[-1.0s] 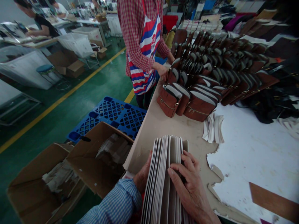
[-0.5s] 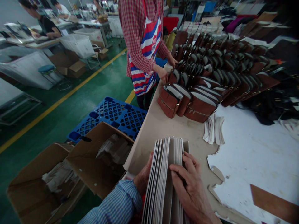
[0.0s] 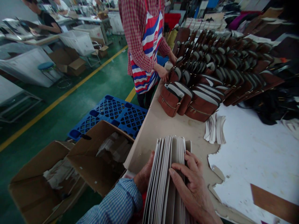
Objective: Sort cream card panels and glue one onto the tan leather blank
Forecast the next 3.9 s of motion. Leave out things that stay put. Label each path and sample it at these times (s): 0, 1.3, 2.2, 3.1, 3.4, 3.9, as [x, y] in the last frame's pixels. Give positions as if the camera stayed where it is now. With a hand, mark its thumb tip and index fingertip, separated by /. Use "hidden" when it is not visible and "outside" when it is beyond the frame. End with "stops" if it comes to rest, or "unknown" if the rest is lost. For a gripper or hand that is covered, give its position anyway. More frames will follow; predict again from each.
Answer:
right hand: [171, 169]/[168, 169] [173, 169]/[169, 171] [175, 169]/[173, 168] [177, 166]/[175, 163] [176, 167]/[173, 165] [177, 168]/[173, 160]

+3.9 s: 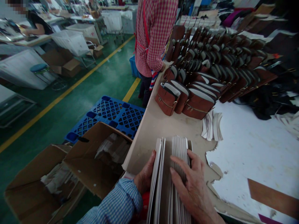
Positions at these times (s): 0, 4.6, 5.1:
thick stack of cream card panels: [170, 181] [230, 175] [259, 182]
right hand: [174, 168]/[171, 159] [210, 176]/[209, 160] [247, 175]/[231, 162]

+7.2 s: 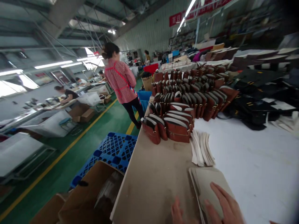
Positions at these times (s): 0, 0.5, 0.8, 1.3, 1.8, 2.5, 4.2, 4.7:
left hand: [193, 219]/[177, 199] outside outside outside outside [76, 216]/[82, 223] unknown
right hand: [207, 203]/[210, 184] [136, 204]/[137, 194] [126, 185]/[130, 178] [129, 174]/[132, 169] [126, 176]/[131, 171] [98, 221]/[101, 221] [124, 189]/[126, 190] [122, 184]/[124, 185]

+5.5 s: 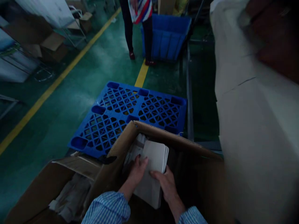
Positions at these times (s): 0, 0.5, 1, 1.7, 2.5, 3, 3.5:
left hand: [146, 158]/[142, 156] outside unknown

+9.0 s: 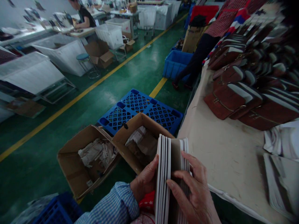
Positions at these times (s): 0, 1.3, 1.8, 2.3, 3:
right hand: [171, 178]/[172, 178] [173, 180]/[172, 180] [173, 177]/[171, 177] [179, 176]/[171, 173] [176, 178]/[167, 173]

